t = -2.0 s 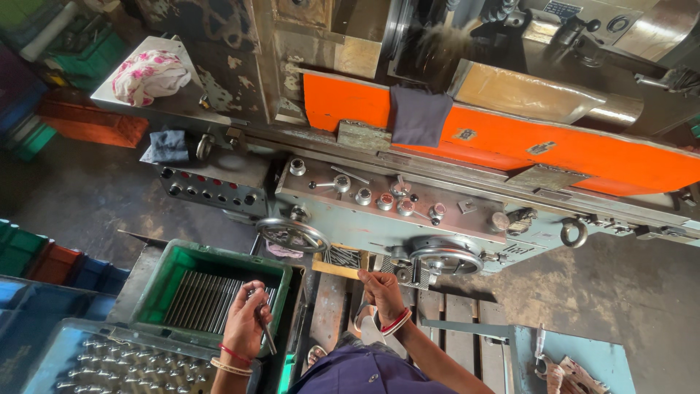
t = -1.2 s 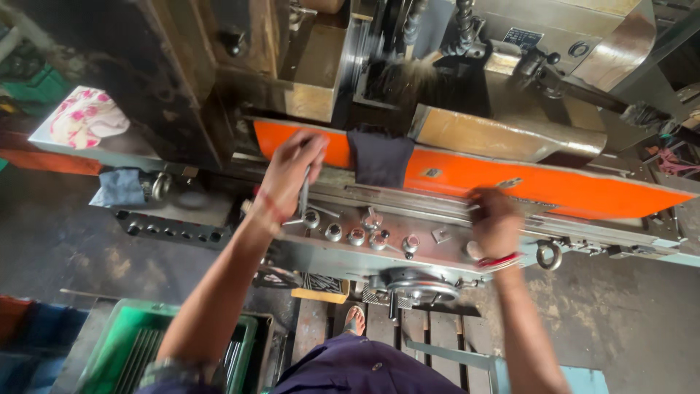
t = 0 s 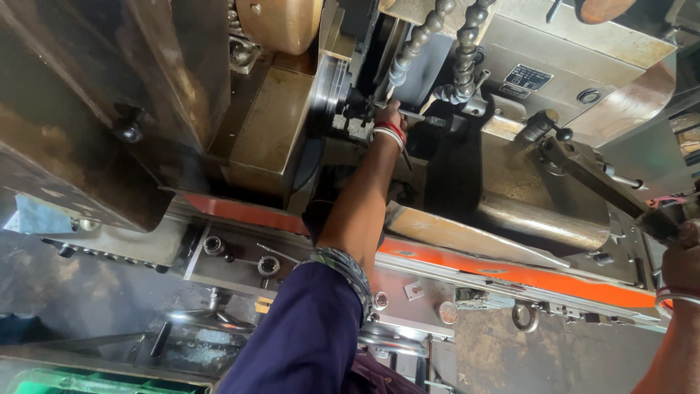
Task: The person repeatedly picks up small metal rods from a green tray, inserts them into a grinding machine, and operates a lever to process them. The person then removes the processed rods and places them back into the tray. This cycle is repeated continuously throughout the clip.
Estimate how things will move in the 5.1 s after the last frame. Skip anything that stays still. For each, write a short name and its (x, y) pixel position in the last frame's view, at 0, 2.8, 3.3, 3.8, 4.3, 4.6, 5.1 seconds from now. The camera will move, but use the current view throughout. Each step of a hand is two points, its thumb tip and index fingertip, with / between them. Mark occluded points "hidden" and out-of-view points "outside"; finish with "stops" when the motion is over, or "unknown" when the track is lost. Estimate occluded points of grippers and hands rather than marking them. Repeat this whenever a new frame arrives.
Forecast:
steel rod: (405, 154) (397, 108) (398, 110) (398, 110) hidden hidden hidden
steel rod: (409, 114) (389, 119) (386, 123) (283, 126) (90, 317) (65, 343) outside
small metal rod clamp: (374, 107) (359, 121) (357, 121) (277, 125) (96, 313) (72, 339) outside
left hand: (399, 83)/(400, 96) (374, 90)/(372, 83) (379, 97)/(380, 93) (306, 140)/(297, 130) (95, 290)/(110, 302) (66, 318)/(87, 329) (33, 375)/(58, 385)

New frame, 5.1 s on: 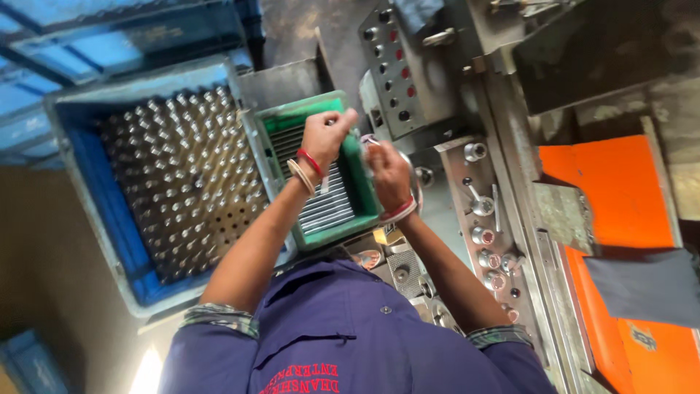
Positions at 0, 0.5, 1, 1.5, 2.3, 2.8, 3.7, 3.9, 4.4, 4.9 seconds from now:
steel rod: hidden hidden (333, 188) (315, 176) (337, 184) (347, 203) (346, 198) (361, 223) (379, 239) (388, 233)
small hex key: hidden hidden hidden hidden hidden (366, 184) (397, 214) (403, 220) (399, 226) (406, 224)
small metal rod clamp: (331, 121) (315, 132) (297, 142) (280, 153) (338, 183) (333, 184) (343, 165) (371, 185) hidden hidden
left hand: (357, 115)/(353, 135) (238, 171)/(223, 181) (265, 193)/(257, 203) (270, 133)/(284, 157) (367, 182)/(354, 182) (360, 185)/(351, 202) (346, 144)/(355, 145) (365, 178)/(378, 180) (392, 209)/(404, 210) (395, 216)/(407, 214)
right hand: (368, 151)/(367, 157) (333, 206)/(330, 204) (328, 197)/(329, 188) (349, 199)/(357, 208) (365, 233)/(366, 230) (366, 232)/(364, 218) (403, 225)/(397, 237) (398, 230)/(390, 236) (376, 237)/(375, 225) (378, 230)/(377, 224)

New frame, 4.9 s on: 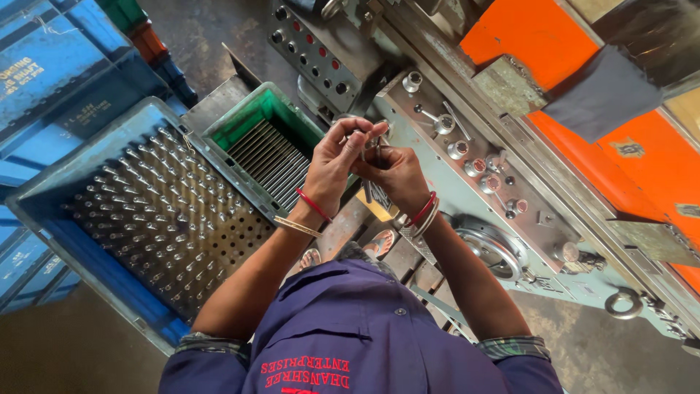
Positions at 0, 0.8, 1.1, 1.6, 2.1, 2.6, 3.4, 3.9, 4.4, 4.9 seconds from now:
steel rod: (361, 153) (356, 145) (358, 150) (355, 137) (319, 140) (467, 118) (639, 93) (631, 91) (634, 93) (639, 89)
small metal rod clamp: hidden (344, 121) (344, 115) (342, 105) hidden hidden hidden hidden hidden hidden
left hand: (358, 133)/(368, 129) (348, 118)/(357, 111) (344, 108)/(353, 103) (339, 103)/(349, 96) (307, 87)/(314, 85) (536, 11)/(541, 9) (690, 9)/(676, 29) (680, 10)/(667, 32) (681, 10)/(680, 26) outside/(669, 21)
right hand: (357, 166)/(355, 162) (356, 169)/(353, 163) (362, 188)/(361, 184) (369, 172)/(368, 162) (416, 163)/(421, 161) outside outside outside outside outside

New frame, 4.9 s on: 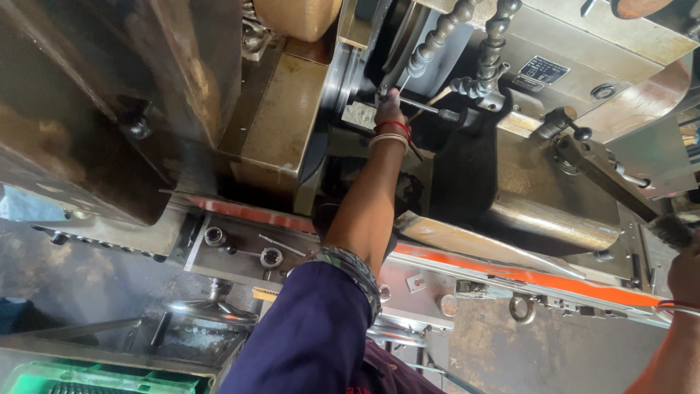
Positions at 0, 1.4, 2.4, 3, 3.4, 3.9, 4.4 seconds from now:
steel rod: (418, 104) (396, 110) (380, 106) (67, 341) outside outside hidden
steel rod: (415, 150) (416, 105) hidden hidden hidden hidden hidden
small metal rod clamp: (383, 94) (367, 111) (383, 100) (86, 322) (52, 372) outside outside
left hand: (390, 70)/(402, 85) (384, 82)/(384, 77) (406, 122)/(410, 105) (81, 304)/(97, 312) (32, 359)/(56, 367) outside outside
right hand: (691, 229)/(696, 225) (686, 233)/(678, 248) (281, 305)/(270, 280) (147, 323)/(160, 320) (77, 360)/(97, 379) outside outside

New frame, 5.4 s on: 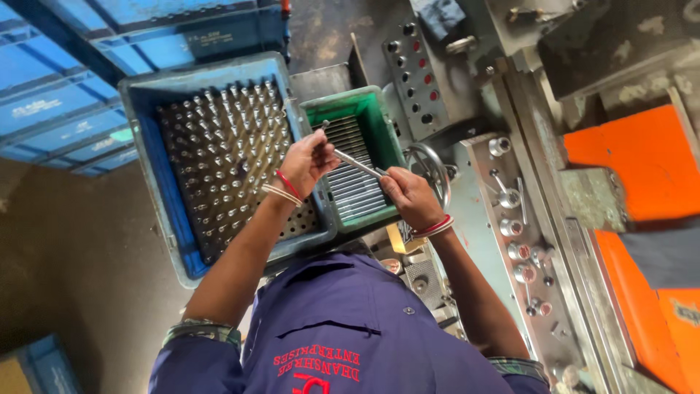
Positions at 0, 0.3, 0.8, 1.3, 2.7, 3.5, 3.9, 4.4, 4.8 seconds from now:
steel rod: (357, 164) (372, 173) (376, 161) (384, 163) (363, 221) (411, 178) outside outside hidden
small metal rod clamp: (325, 131) (364, 144) (376, 160) (384, 161) hidden hidden hidden hidden hidden
left hand: (320, 130)/(326, 143) (359, 139)/(369, 148) (403, 157)/(393, 169) (412, 158)/(401, 178) (381, 184)/(383, 184) (450, 142)/(450, 147) outside outside outside
right hand: (383, 178)/(389, 187) (386, 192)/(393, 194) (409, 203)/(408, 202) (409, 195)/(414, 218) (460, 271)/(445, 291) (504, 307)/(507, 314) outside outside outside

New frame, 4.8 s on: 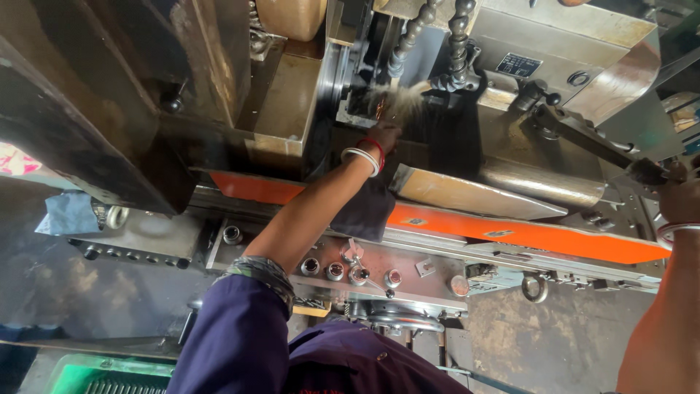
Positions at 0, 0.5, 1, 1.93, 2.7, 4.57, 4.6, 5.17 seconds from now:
steel rod: hidden hidden hidden (413, 98) (412, 97) (389, 104) stops
steel rod: hidden hidden hidden (411, 135) (409, 140) (405, 96) stops
small metal rod clamp: hidden hidden hidden hidden (379, 92) (365, 108) stops
left hand: (411, 119)/(409, 116) (411, 126)/(409, 126) (414, 83)/(411, 92) (393, 70)/(400, 81) (400, 71)/(403, 78) (374, 78)/(373, 77) stops
right hand: (665, 153)/(674, 176) (646, 153)/(649, 153) (666, 159)/(662, 165) (680, 176)/(672, 172) (679, 172)/(676, 180) unknown

